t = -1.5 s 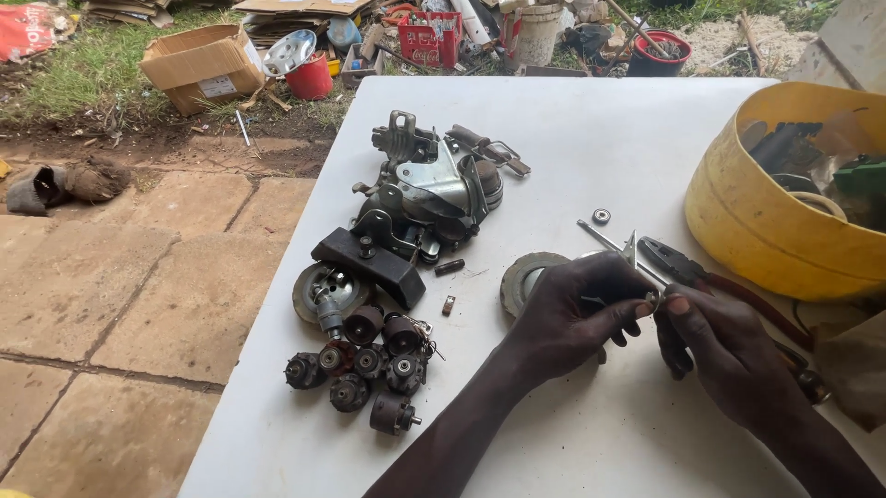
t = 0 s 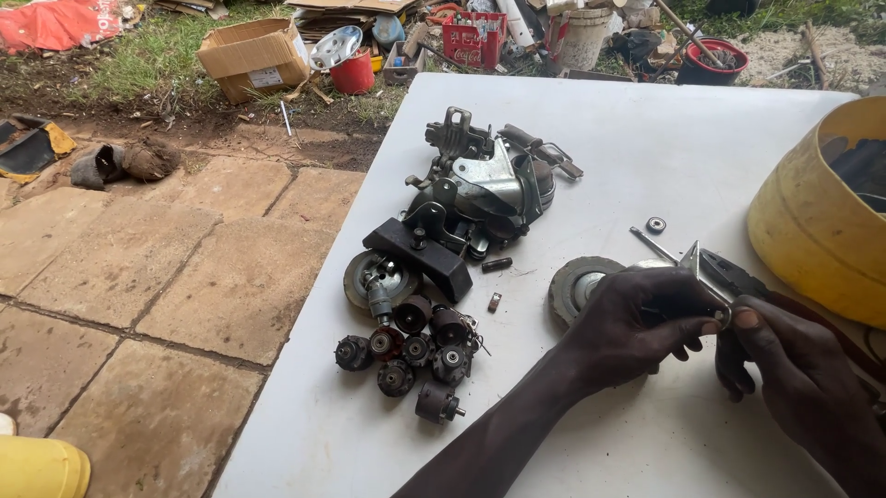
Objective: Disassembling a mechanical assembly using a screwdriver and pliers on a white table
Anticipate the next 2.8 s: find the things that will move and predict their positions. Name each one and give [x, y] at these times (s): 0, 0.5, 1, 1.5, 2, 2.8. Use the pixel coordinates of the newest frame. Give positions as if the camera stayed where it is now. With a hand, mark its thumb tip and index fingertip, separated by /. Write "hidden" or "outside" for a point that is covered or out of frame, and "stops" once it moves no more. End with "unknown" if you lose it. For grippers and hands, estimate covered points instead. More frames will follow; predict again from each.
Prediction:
right hand: [739, 309]/[732, 374] [737, 319]/[716, 357] [736, 314]/[716, 327] [746, 307]/[717, 336] [737, 309]/[723, 366] [729, 325]/[717, 327]

